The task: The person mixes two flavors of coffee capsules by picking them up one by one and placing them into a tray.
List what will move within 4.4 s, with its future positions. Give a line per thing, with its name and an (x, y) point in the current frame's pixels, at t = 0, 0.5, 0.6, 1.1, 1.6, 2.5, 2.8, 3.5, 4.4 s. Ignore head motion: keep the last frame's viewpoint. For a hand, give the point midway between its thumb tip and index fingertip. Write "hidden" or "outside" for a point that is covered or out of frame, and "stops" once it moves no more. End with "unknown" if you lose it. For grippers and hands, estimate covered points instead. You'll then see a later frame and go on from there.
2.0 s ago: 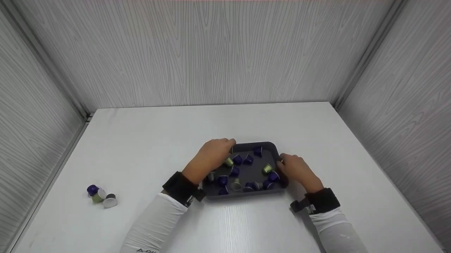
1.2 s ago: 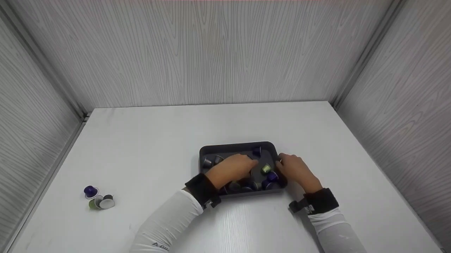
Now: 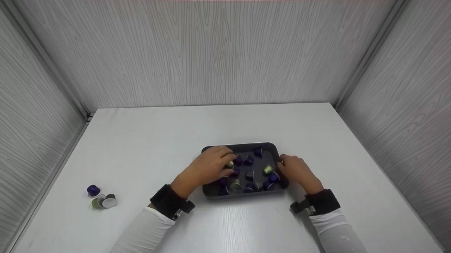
purple coffee capsule: (93, 190) (93, 190) (93, 190) (93, 190) (93, 190) (93, 190) (93, 190) (95, 186) (109, 168)
left hand: (231, 161) (213, 158) (208, 157) (173, 157) (140, 157) (94, 167) (89, 172) (93, 181) (112, 164)

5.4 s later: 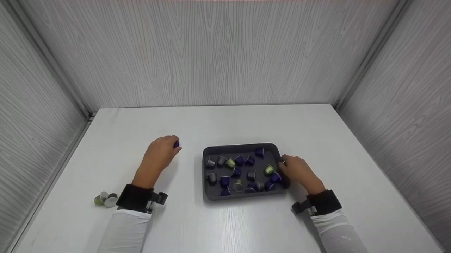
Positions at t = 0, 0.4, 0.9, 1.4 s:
purple coffee capsule: (176, 144) (200, 143) (230, 145) hidden
left hand: (177, 141) (199, 140) (227, 144) (251, 153)

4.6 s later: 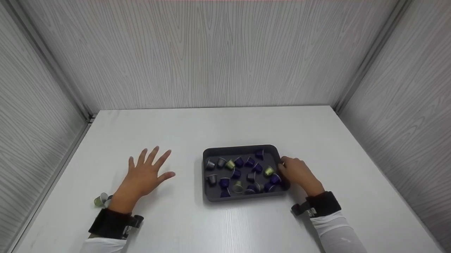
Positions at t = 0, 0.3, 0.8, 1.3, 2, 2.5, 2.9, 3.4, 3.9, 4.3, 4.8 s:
green coffee capsule: (100, 200) hidden hidden hidden hidden (113, 184) (132, 172) (166, 160) (198, 154) (222, 156) (243, 162)
dark gray coffee capsule: (109, 200) (109, 200) (110, 200) (110, 200) (116, 195) (120, 177) stops
left hand: (169, 159) (151, 164) (129, 182) (115, 193) (113, 191) (113, 181) (131, 168) (164, 156) (196, 149) (220, 150) (239, 159)

